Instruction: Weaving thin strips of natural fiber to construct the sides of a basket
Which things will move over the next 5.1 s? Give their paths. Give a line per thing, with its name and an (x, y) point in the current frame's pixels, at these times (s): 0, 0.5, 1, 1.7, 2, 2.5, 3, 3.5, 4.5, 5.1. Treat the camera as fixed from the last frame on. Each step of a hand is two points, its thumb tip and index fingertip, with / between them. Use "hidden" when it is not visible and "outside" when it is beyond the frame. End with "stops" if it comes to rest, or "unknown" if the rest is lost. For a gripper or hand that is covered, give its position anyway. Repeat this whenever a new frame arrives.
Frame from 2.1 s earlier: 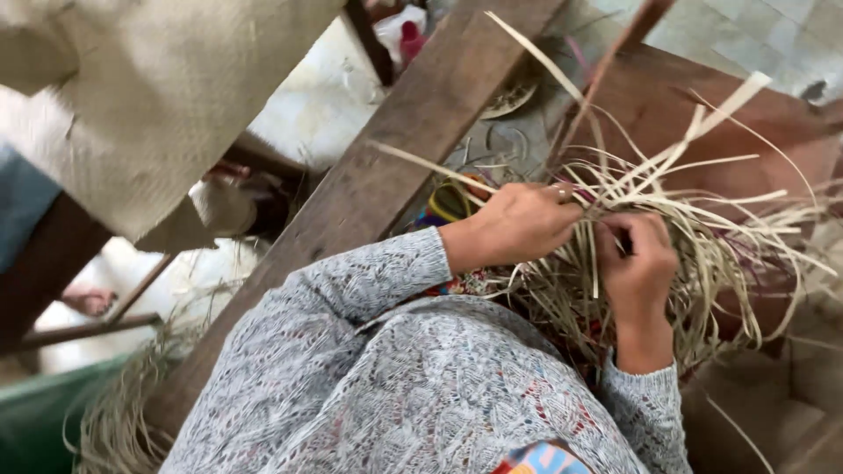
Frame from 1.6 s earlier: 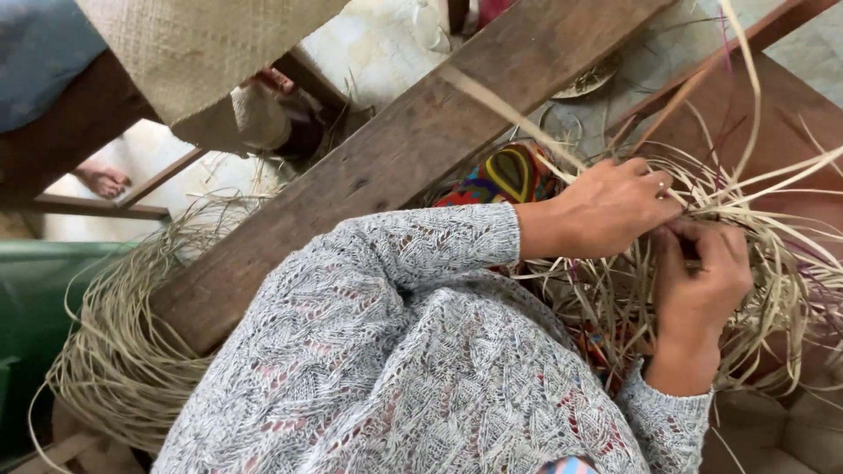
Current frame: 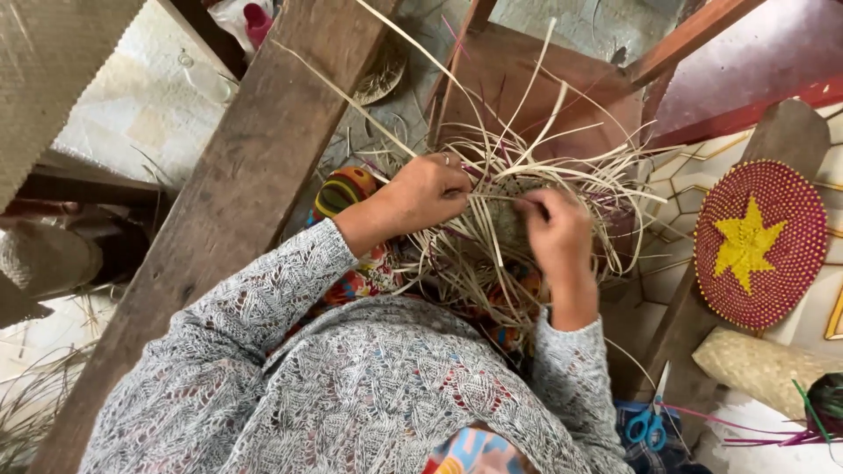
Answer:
left hand: (464, 201)/(463, 202) (461, 201)/(460, 199) (464, 200)/(464, 203) (461, 202)/(463, 201) (464, 207)/(464, 205) (468, 193)/(465, 196) (466, 192)/(469, 192) (462, 204)/(465, 181) (460, 205)/(456, 197) (466, 202)/(464, 193)
right hand: (509, 204)/(519, 204) (532, 229)/(529, 219) (498, 195)/(496, 191) (473, 180)/(479, 179) (475, 179)/(474, 179) (483, 205)/(484, 212) (553, 182)/(546, 197) (486, 166)/(482, 163) (476, 169)/(470, 174) (477, 171)/(471, 173)

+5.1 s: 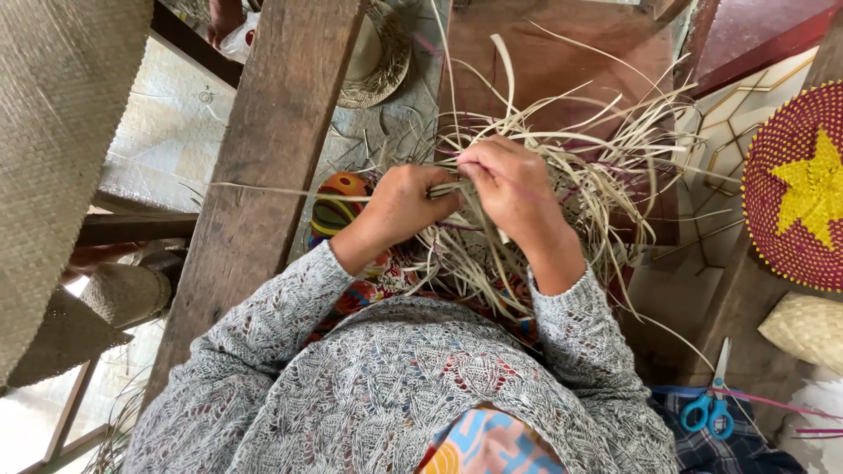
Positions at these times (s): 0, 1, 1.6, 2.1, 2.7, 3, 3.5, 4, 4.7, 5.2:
left hand: (462, 198)/(460, 189) (456, 190)/(458, 190) (462, 181)/(467, 183) (457, 188)/(460, 188) (450, 180)/(455, 186) (461, 189)/(458, 186) (467, 188)/(461, 188) (466, 193)/(458, 188) (467, 185)/(463, 182) (470, 198)/(457, 195)
right hand: (464, 166)/(457, 170) (470, 175)/(478, 175) (468, 197)/(465, 200) (462, 205)/(470, 197) (498, 184)/(500, 197) (479, 184)/(485, 179) (467, 181)/(472, 176) (473, 181)/(473, 179) (498, 182)/(499, 186) (493, 182)/(487, 178)

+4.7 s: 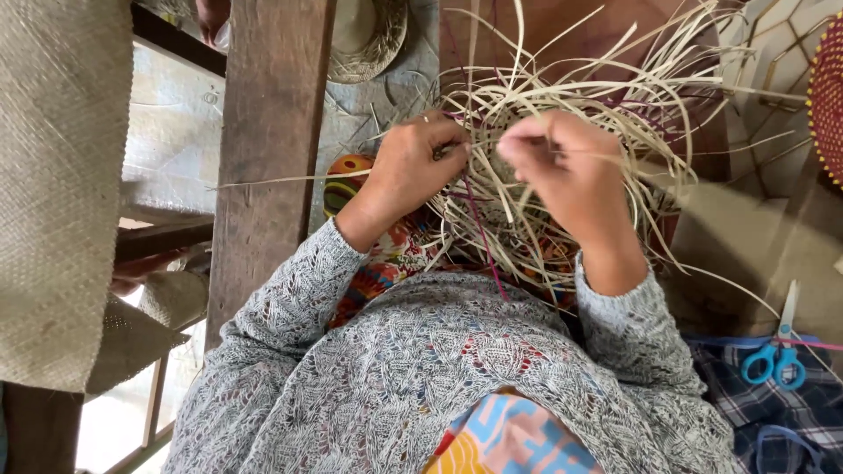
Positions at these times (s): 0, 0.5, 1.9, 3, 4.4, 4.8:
left hand: (473, 151)/(469, 147) (479, 164)/(465, 163) (465, 141)/(466, 136) (457, 164)/(460, 146) (458, 154)/(457, 126) (465, 144)/(464, 143)
right hand: (504, 144)/(506, 148) (499, 144)/(491, 141) (488, 139)/(497, 133) (484, 147)/(485, 144) (485, 158)/(490, 156) (489, 124)/(487, 129)

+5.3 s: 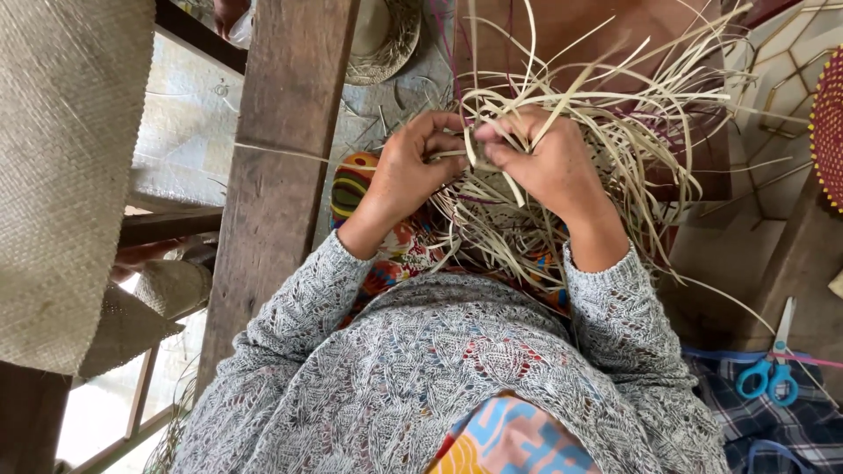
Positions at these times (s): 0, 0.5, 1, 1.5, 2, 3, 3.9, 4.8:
left hand: (470, 163)/(470, 122) (467, 145)/(471, 119) (481, 165)/(473, 125) (485, 153)/(481, 139) (468, 148)/(481, 132) (470, 145)/(468, 120) (466, 151)/(476, 134) (475, 160)/(477, 152)
right hand: (483, 153)/(483, 141) (480, 140)/(474, 126) (479, 148)/(482, 142) (482, 141)/(492, 138) (478, 119)/(483, 120) (490, 137)/(483, 134) (480, 141)/(476, 129) (468, 138)/(482, 132)

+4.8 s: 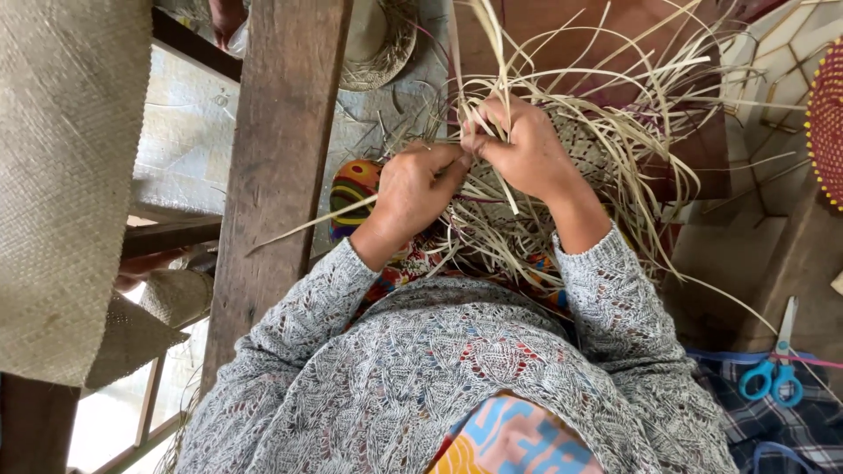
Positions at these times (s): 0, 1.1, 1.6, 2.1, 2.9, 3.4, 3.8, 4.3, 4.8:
left hand: (468, 167)/(471, 159) (453, 148)/(460, 150) (457, 150)/(464, 152) (456, 151)/(461, 148) (460, 149)/(464, 145) (466, 153)/(467, 151) (471, 162)/(471, 155) (467, 156)/(477, 155) (453, 160)/(463, 169)
right hand: (460, 146)/(474, 140) (575, 168)/(558, 178) (489, 143)/(478, 129) (484, 199)/(473, 208) (480, 163)/(469, 158) (474, 157)/(473, 152) (478, 149)/(476, 142) (486, 156)/(492, 155) (624, 177)/(624, 153)

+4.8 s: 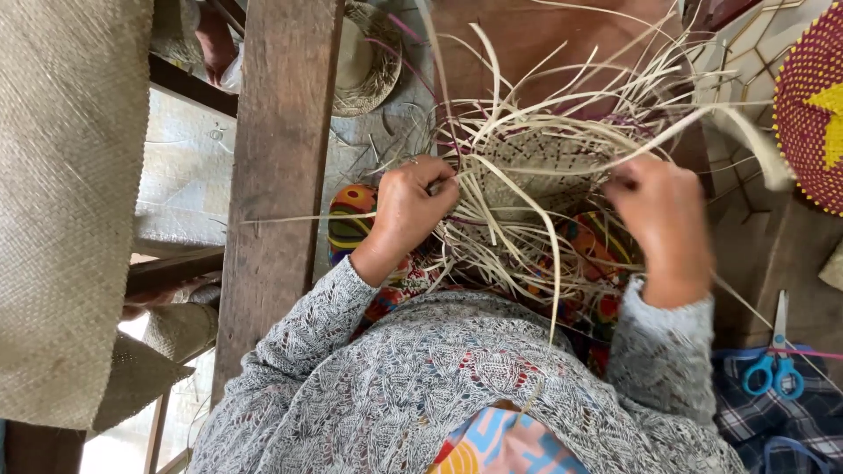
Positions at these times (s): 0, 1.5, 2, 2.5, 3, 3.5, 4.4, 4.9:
left hand: (445, 181)/(455, 190) (460, 182)/(464, 185) (462, 181)/(462, 180) (463, 176)/(466, 178) (469, 177)/(460, 180) (465, 177)/(467, 178) (466, 179)/(463, 176) (457, 170)/(458, 168)
right hand: (609, 187)/(607, 164) (470, 205)/(477, 218) (478, 189)/(479, 190) (477, 180)/(473, 165) (472, 156)/(466, 159) (470, 149)/(472, 150) (501, 179)/(505, 179) (486, 159)/(491, 159)

